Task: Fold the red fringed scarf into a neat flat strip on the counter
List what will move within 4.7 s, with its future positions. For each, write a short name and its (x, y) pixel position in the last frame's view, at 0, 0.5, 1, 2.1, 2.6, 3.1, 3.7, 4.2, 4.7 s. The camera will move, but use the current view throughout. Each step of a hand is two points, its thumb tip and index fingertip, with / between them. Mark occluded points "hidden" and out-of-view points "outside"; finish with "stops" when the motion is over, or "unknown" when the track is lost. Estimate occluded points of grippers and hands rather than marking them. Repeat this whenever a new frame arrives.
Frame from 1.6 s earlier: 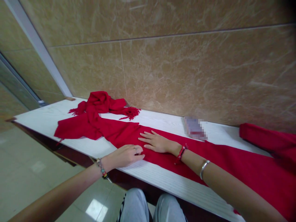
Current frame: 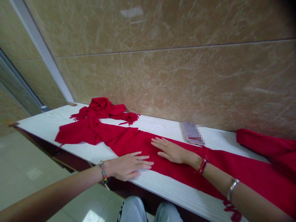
red fringed scarf: (157, 160) (157, 160) (154, 152) (158, 149) (159, 150) (156, 148) (156, 148) (156, 145) (166, 139)
left hand: (139, 175)/(153, 169) (145, 170)/(156, 166) (144, 158)/(151, 151) (151, 133)/(151, 133) (142, 158)/(150, 149) (146, 162)/(153, 149) (155, 137)/(158, 134) (158, 135)/(158, 134) (191, 116)/(189, 114)
right hand: (159, 153)/(151, 143) (164, 158)/(156, 149) (164, 170)/(156, 157) (165, 168)/(163, 167) (168, 171)/(158, 166) (161, 177)/(154, 160) (153, 169)/(147, 167) (154, 165)/(152, 165) (213, 160)/(200, 153)

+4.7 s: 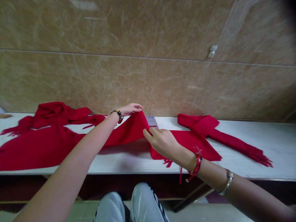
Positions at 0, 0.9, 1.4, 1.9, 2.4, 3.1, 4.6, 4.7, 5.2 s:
red fringed scarf: (125, 131) (139, 139) (148, 135) (143, 137) (143, 143) (131, 137) (132, 135) (130, 136) (129, 136)
left hand: (143, 111)/(143, 110) (196, 125)/(197, 125) (184, 153)/(184, 146) (160, 136)/(166, 137) (164, 153)/(173, 149) (150, 150)/(156, 140) (153, 140)/(156, 136) (152, 139)/(155, 137) (154, 142)/(156, 139)
right hand: (150, 136)/(145, 134) (222, 153)/(212, 148) (219, 153)/(209, 148) (222, 145)/(213, 141) (217, 154)/(209, 148) (188, 142)/(183, 139) (171, 137)/(167, 135) (172, 142)/(168, 135) (182, 140)/(177, 140)

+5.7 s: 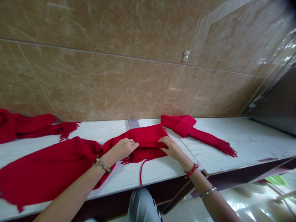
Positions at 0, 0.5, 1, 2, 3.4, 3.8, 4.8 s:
left hand: (133, 146)/(137, 146) (137, 151)/(137, 151) (134, 147)/(138, 147) (143, 156)/(144, 156) (143, 159)/(146, 158) (141, 156)/(145, 154) (140, 149)/(142, 150)
right hand: (162, 146)/(157, 144) (159, 147)/(157, 149) (159, 145)/(157, 148) (161, 145)/(160, 147) (132, 131)/(133, 131) (137, 129)/(134, 126) (163, 149)/(158, 148)

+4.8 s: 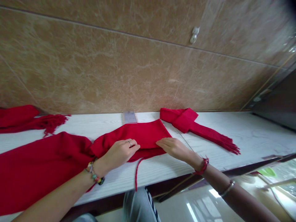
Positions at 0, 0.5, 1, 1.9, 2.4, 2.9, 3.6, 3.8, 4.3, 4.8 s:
red fringed scarf: (97, 147) (97, 148) (98, 146) (111, 150) (106, 150) (112, 149) (113, 153) (107, 155) (103, 159) (102, 160)
left hand: (136, 148)/(138, 148) (135, 156)/(136, 158) (136, 153)/(145, 145) (104, 158)/(108, 140) unknown
right hand: (162, 147)/(156, 145) (168, 152)/(161, 150) (151, 130)/(149, 123) (150, 140)/(147, 131) (153, 140)/(150, 131) (154, 140)/(150, 132) (83, 143)/(85, 136) (85, 139)/(84, 138) (83, 140)/(79, 139) (73, 146)/(61, 140)

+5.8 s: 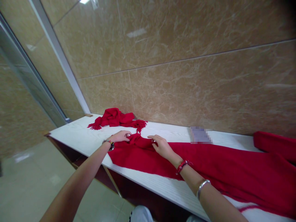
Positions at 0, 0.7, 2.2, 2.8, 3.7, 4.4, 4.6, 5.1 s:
red fringed scarf: (185, 156) (190, 155) (187, 158) (196, 156) (181, 165) (187, 162) (188, 152) (195, 153)
left hand: (129, 140)/(131, 136) (112, 144)/(120, 140) (121, 164)/(127, 155) (110, 141)/(116, 139) (125, 141)/(126, 138) (127, 133)/(130, 126) (131, 146)/(134, 142) (116, 142)/(122, 141)
right hand: (155, 144)/(147, 138) (164, 165)/(157, 159) (162, 164)/(157, 165) (167, 151)/(163, 149) (158, 143)/(158, 142) (164, 139)/(161, 132) (159, 155)/(156, 147) (166, 158)/(161, 159)

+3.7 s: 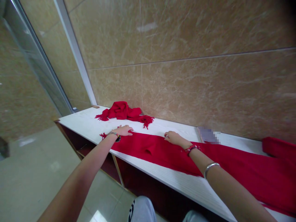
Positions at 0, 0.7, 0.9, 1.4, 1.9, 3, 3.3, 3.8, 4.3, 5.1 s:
red fringed scarf: (187, 160) (193, 158) (196, 149) (204, 150) (198, 158) (196, 158) (195, 159) (195, 150) (203, 151) (196, 149)
left hand: (132, 133)/(133, 131) (135, 125)/(138, 119) (138, 139)/(142, 135) (125, 132)/(130, 133) (140, 126)/(141, 126) (129, 119)/(126, 122) (127, 121)/(126, 119) (134, 139)/(137, 133) (139, 148)/(149, 146) (133, 115)/(136, 117)
right hand: (165, 138)/(164, 138) (172, 135)/(169, 128) (167, 149)/(164, 141) (175, 152)/(170, 153) (184, 138)/(182, 136) (191, 139)/(189, 139) (192, 139)/(188, 137) (164, 153)/(159, 146) (171, 159)/(166, 147) unknown

